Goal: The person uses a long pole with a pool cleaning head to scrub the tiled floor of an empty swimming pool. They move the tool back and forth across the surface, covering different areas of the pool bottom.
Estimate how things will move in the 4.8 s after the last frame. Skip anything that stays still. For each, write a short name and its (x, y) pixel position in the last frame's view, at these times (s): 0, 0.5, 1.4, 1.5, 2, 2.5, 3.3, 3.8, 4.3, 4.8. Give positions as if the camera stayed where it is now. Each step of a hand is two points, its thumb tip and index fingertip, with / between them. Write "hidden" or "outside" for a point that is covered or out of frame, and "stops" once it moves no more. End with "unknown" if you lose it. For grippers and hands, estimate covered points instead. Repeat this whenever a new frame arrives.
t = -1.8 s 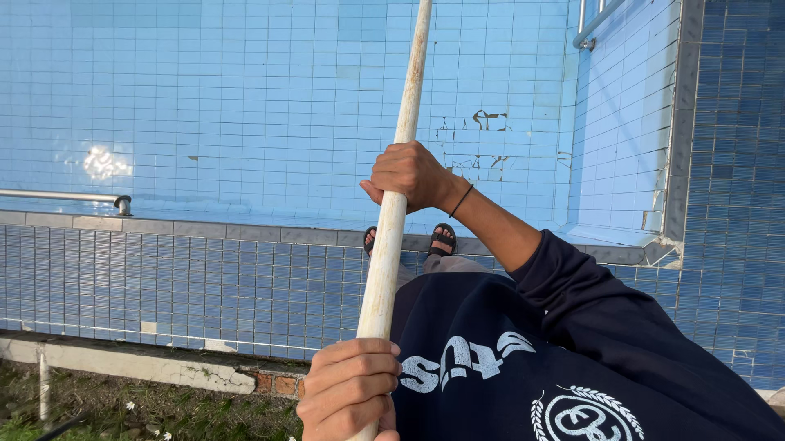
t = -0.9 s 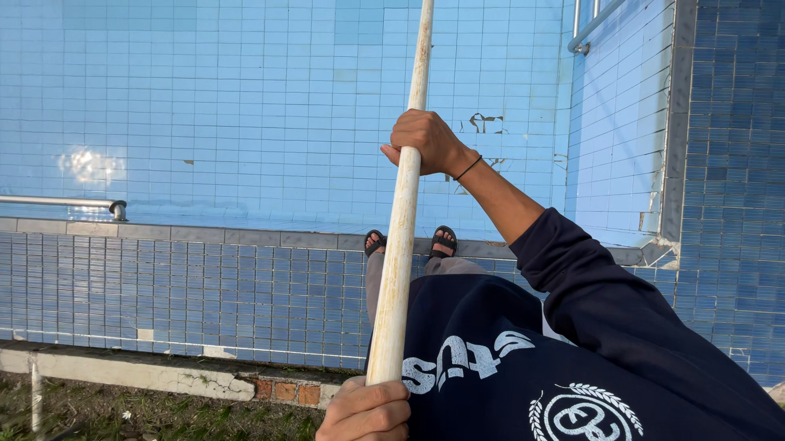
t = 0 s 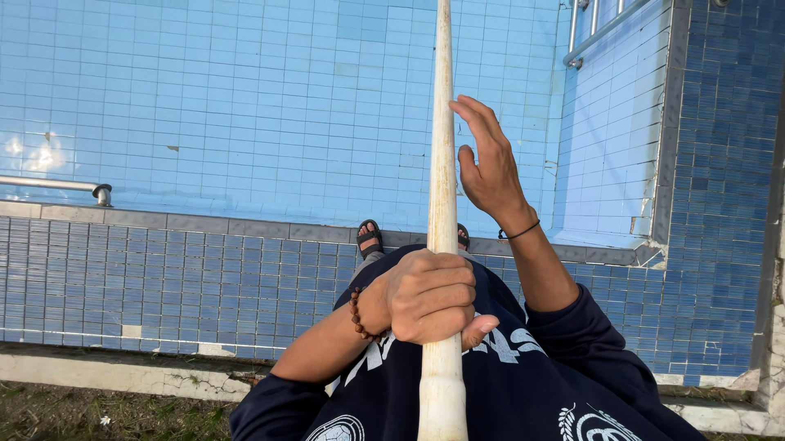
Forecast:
long white pole with blue pool vacuum head: (443, 208) (448, 185) (456, 140) (448, 139) (436, 106) (438, 83) (490, 7) outside outside outside
left hand: (494, 308)/(452, 311) (506, 265)/(463, 264) (484, 256)/(482, 245) (476, 249)/(474, 239) (426, 194)/(454, 177) (430, 174)/(449, 148) (491, 88)/(473, 71) (528, 75)/(514, 47) (530, 86)/(527, 38) (458, 149)/(463, 148)
right hand: (465, 146)/(455, 100) (534, 192)/(494, 208) (473, 254)/(466, 253) (455, 252)/(454, 249) (440, 203)/(446, 180) (430, 162)/(429, 153) (467, 70)/(460, 76) (502, 25)/(490, 41) (516, 16)/(506, 34) (521, 12)/outside

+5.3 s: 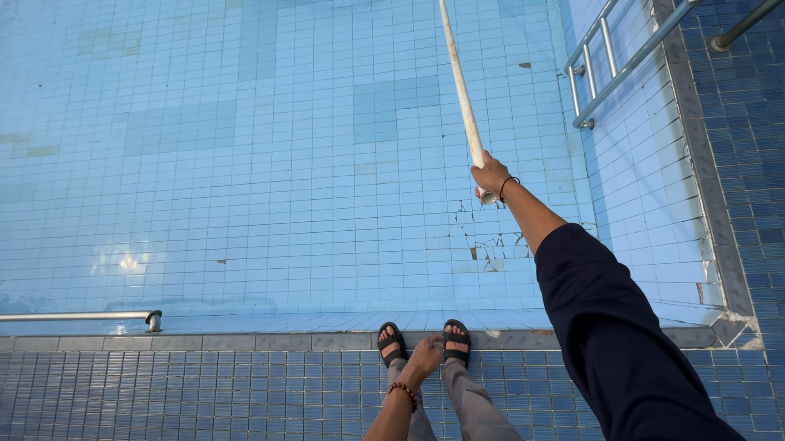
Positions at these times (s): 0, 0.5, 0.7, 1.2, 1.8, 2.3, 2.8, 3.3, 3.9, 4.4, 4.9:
long white pole with blue pool vacuum head: (467, 113) (472, 140) (464, 144) (421, 154) (420, 155) (416, 205) (445, 246) (453, 251) (456, 268) (429, 289) (411, 280)
left hand: (445, 335)/(447, 327) (464, 367)/(464, 367) (462, 346)/(448, 326) (447, 295)/(420, 250) (456, 284)/(437, 256) (462, 319)/(435, 294) (516, 413)/(481, 378) outside/(495, 428) outside (495, 424)/(453, 420) (439, 321)/(433, 354)
right hand: (469, 167)/(482, 143) (478, 205)/(491, 180) (471, 217)/(487, 190) (422, 252)/(443, 213) (434, 251)/(440, 223) (429, 220)/(418, 175) (438, 194)/(425, 153) (428, 179)/(423, 151) (414, 174)/(433, 185) (397, 214)/(417, 222) (378, 265)/(402, 268)

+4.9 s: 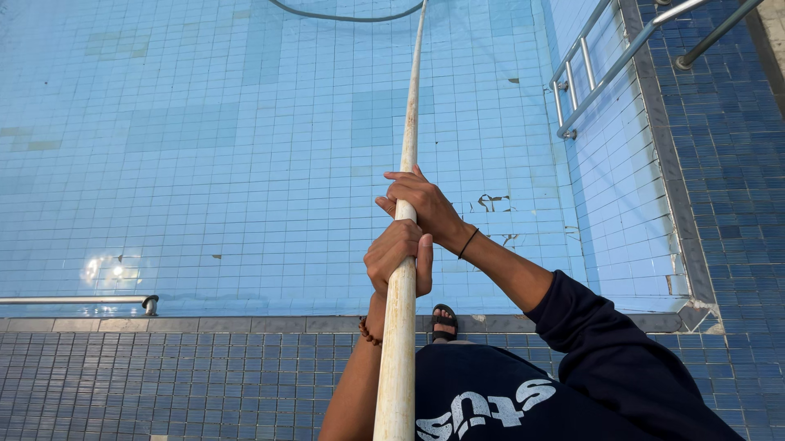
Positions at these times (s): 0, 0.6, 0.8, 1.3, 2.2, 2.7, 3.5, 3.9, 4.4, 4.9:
long white pole with blue pool vacuum head: (405, 211) (422, 231) (424, 231) (431, 233) (416, 221) (420, 235) (430, 248) (429, 251) (424, 233) (413, 290)
left hand: (427, 230)/(421, 257) (450, 285)/(441, 317) (455, 315)/(450, 345) (480, 381)/(459, 401) (443, 244)/(427, 256) (445, 273)/(432, 287) (469, 363)/(449, 377) (471, 372)/(452, 387) (461, 265)/(442, 275) (443, 259)/(434, 276)
right hand: (377, 207)/(397, 212) (398, 192)/(412, 188) (399, 186)/(410, 182) (404, 180)/(424, 184) (392, 221)/(410, 225) (397, 221)/(416, 219) (402, 216)/(422, 217) (400, 205)/(422, 210) (395, 220)/(416, 223) (384, 245)/(411, 249)

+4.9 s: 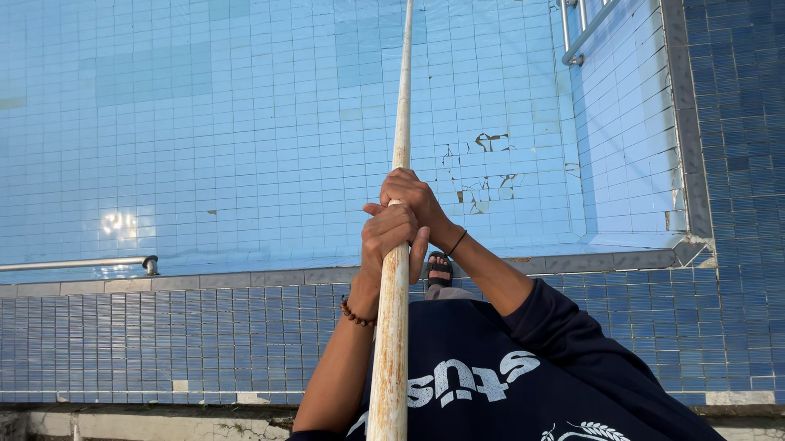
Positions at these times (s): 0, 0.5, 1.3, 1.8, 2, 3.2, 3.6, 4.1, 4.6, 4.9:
long white pole with blue pool vacuum head: (395, 257) (398, 223) (405, 233) (395, 231) (388, 270) (401, 247) (406, 245) (393, 249) (365, 267) (342, 299)
left hand: (425, 225)/(415, 244) (421, 270)/(413, 290) (438, 376)/(425, 398) (425, 270)/(403, 286) (424, 240)/(404, 251) (427, 342)/(411, 360) (443, 395)/(415, 408) (444, 437)/(394, 437) (390, 357)/(357, 366) (375, 288)/(351, 291)
right hand: (364, 209)/(394, 211) (369, 201)/(396, 200) (384, 177)/(406, 175) (370, 193)/(395, 195) (366, 207)/(391, 208) (379, 205)/(402, 204) (387, 194)/(404, 190) (374, 183)/(396, 192) (351, 208)/(374, 218) (333, 229)/(356, 236)

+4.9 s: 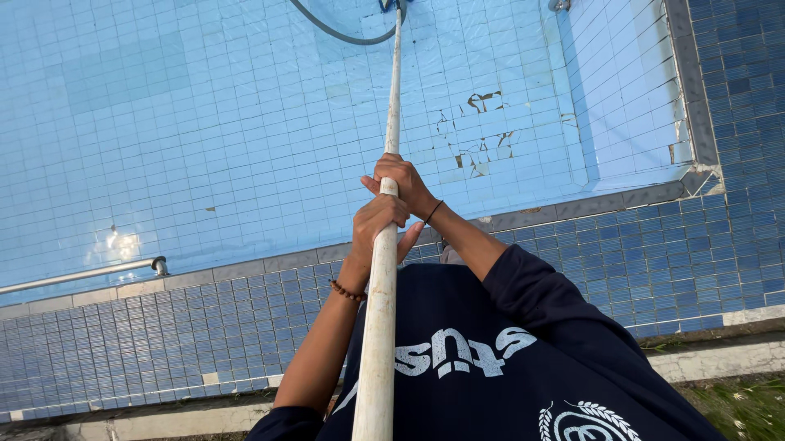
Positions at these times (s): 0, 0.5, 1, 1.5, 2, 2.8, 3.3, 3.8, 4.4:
long white pole with blue pool vacuum head: (385, 245) (358, 257) (352, 238) (347, 264) (333, 267) (321, 284) (319, 286) (332, 293) (320, 299)
left hand: (422, 224)/(399, 229) (382, 228)/(372, 244) (368, 280)/(354, 294) (354, 325)/(339, 340) (324, 366)/(310, 385) outside outside outside outside
right hand: (362, 181)/(386, 186) (342, 214)/(362, 214) (337, 222)/(359, 219) (340, 223)/(358, 216) (333, 211)/(351, 204) (338, 209)/(356, 199) (333, 212)/(356, 205) (331, 231)/(362, 233) (321, 245)/(355, 248)

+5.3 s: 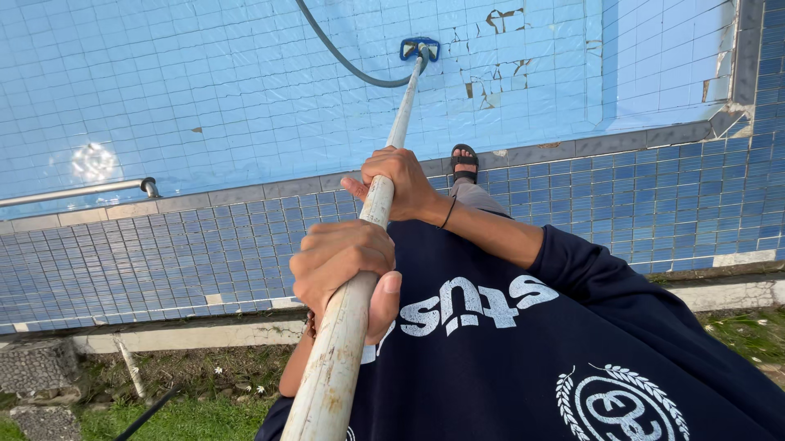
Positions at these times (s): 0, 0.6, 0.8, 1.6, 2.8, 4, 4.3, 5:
long white pole with blue pool vacuum head: (377, 208) (372, 225) (364, 229) (361, 233) (347, 233) (341, 243) (329, 243) (344, 253)
left hand: (400, 265)/(381, 277) (388, 293)/(375, 296) (365, 304)/(358, 303) (347, 304)/(349, 309) (301, 274)/(319, 327) (289, 279)/(314, 327) (270, 272)/(295, 319) (311, 407)/(327, 410)
right hand: (342, 186)/(385, 191) (361, 207)/(394, 188) (366, 198)/(394, 180) (367, 204)/(394, 190) (368, 214)/(382, 202) (354, 231)/(371, 213) (345, 231)/(362, 213) (351, 237)/(368, 217)

